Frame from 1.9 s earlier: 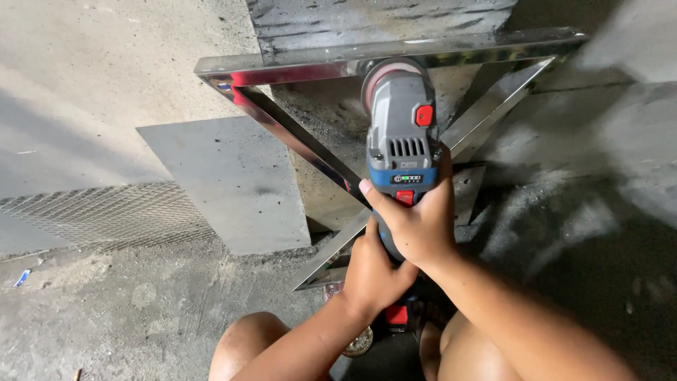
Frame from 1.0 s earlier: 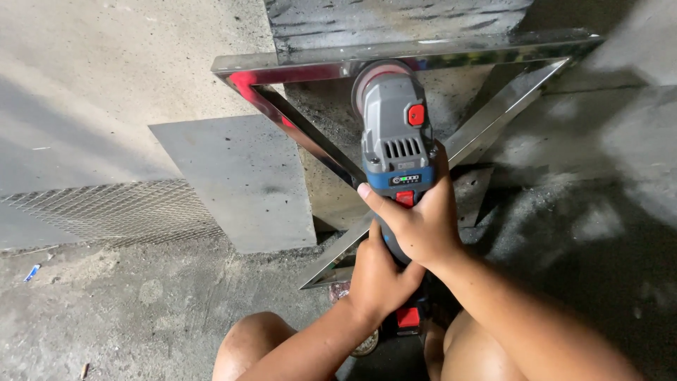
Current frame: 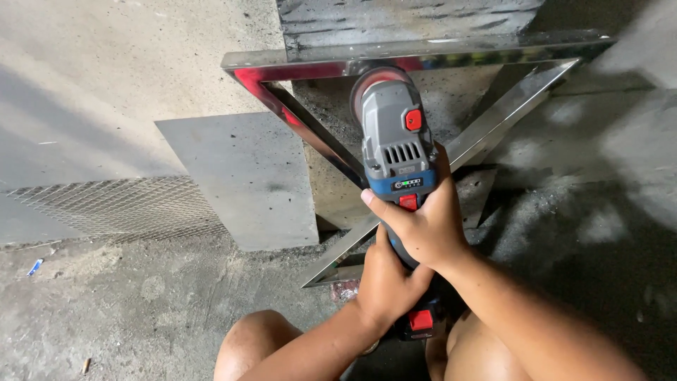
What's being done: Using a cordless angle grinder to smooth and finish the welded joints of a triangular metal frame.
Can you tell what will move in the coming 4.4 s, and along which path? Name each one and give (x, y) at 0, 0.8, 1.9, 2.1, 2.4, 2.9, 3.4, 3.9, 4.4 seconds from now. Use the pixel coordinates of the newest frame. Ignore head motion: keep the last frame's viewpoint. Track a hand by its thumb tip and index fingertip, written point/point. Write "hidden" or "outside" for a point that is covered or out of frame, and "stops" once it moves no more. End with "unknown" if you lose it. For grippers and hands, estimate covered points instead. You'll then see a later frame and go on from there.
gray and blue cordless angle grinder: (405, 185) (384, 185) (383, 183) (403, 180) (415, 176) (411, 170) (406, 166) (395, 169) (410, 173)
left hand: (430, 258)/(404, 225) (420, 252)/(394, 220) (416, 250)/(391, 219) (421, 253)/(397, 223) (421, 250)/(395, 219) (415, 245)/(395, 213) (414, 243)/(393, 210) (416, 242)/(392, 211) (417, 248)/(392, 220)
right hand: (372, 197)/(402, 149) (355, 199)/(383, 140) (353, 196)/(386, 141) (370, 188)/(405, 146) (381, 179)/(420, 140) (375, 173)/(414, 134) (370, 169)/(408, 130) (361, 177)/(397, 128) (375, 178)/(408, 141)

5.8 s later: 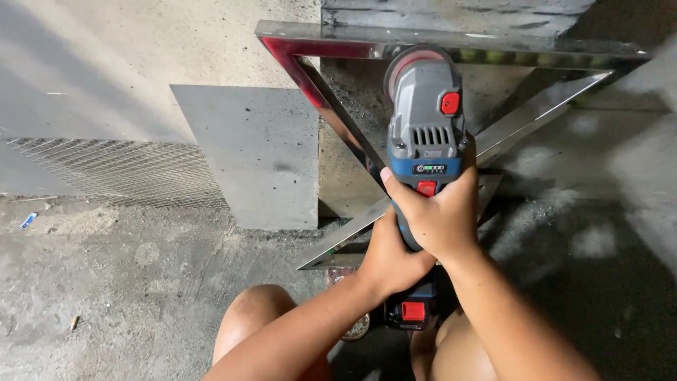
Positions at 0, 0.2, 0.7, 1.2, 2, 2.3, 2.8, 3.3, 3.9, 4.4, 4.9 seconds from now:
gray and blue cordless angle grinder: (426, 170) (430, 174) (418, 176) (400, 173) (399, 171) (408, 172) (401, 169) (411, 178) (395, 168) (399, 172) (403, 167)
left hand: (446, 239)/(426, 220) (448, 245)/(427, 226) (450, 244)/(427, 226) (447, 242)/(425, 222) (444, 238)/(424, 215) (443, 239)/(426, 215) (441, 238)/(426, 211) (441, 243)/(426, 215) (438, 234)/(420, 207) stops
right hand: (387, 176)/(430, 138) (391, 180)/(436, 137) (381, 184)/(426, 132) (367, 181)/(411, 125) (367, 181)/(412, 120) (374, 180)/(420, 125) (367, 178)/(415, 119) (376, 185)/(422, 132) (364, 174)/(411, 114) (367, 177)/(414, 118) (368, 174)/(416, 121)

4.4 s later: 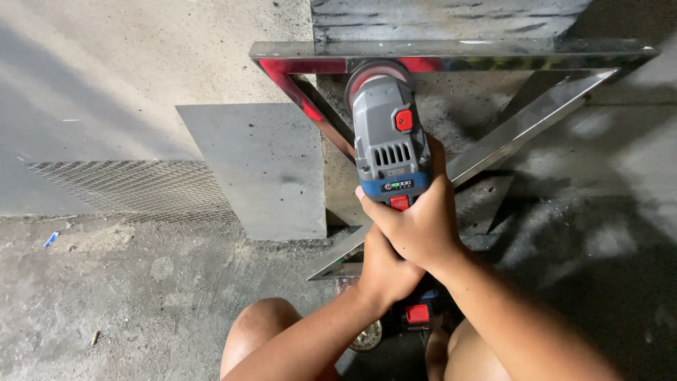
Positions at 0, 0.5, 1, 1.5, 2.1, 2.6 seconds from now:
gray and blue cordless angle grinder: (396, 186) (399, 181) (408, 186) (398, 184) (433, 184) (407, 176)
right hand: (363, 193)/(406, 135) (363, 190)/(408, 138) (371, 194)/(414, 145) (364, 193)/(407, 142) (393, 185)/(443, 145) (369, 181)/(421, 134)

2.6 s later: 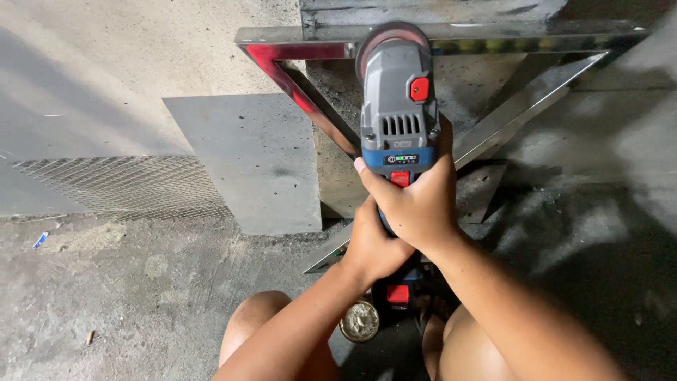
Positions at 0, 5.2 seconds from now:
right hand: (359, 166)/(411, 116) (354, 169)/(397, 113)

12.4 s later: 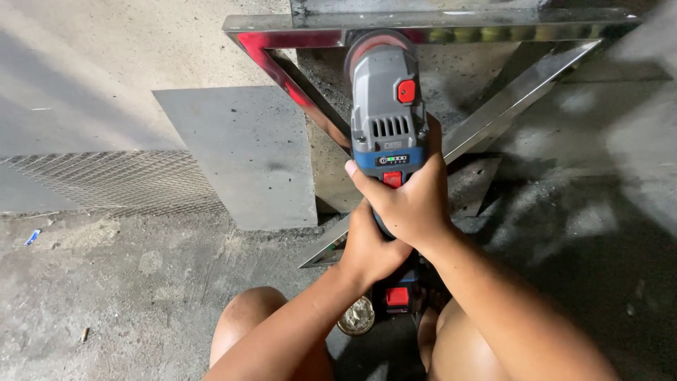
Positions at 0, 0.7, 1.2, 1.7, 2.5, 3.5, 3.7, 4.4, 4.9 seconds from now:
gray and blue cordless angle grinder: (390, 162) (396, 168) (381, 169) (413, 166) (412, 162) (407, 168) (405, 166) (401, 165) (416, 159)
left hand: (411, 231)/(401, 204) (412, 237)/(402, 207) (410, 235)/(400, 204) (418, 235)/(410, 206) (420, 225)/(400, 210) (421, 231)/(403, 217) (419, 229)/(401, 214) (417, 228)/(398, 213) (423, 224)/(402, 209)
right hand: (357, 168)/(399, 118) (363, 174)/(405, 121) (350, 179)/(387, 117) (377, 168)/(419, 124) (370, 161)/(421, 120) (369, 168)/(428, 123) (367, 166)/(424, 120) (361, 166)/(414, 123) (374, 158)/(428, 118)

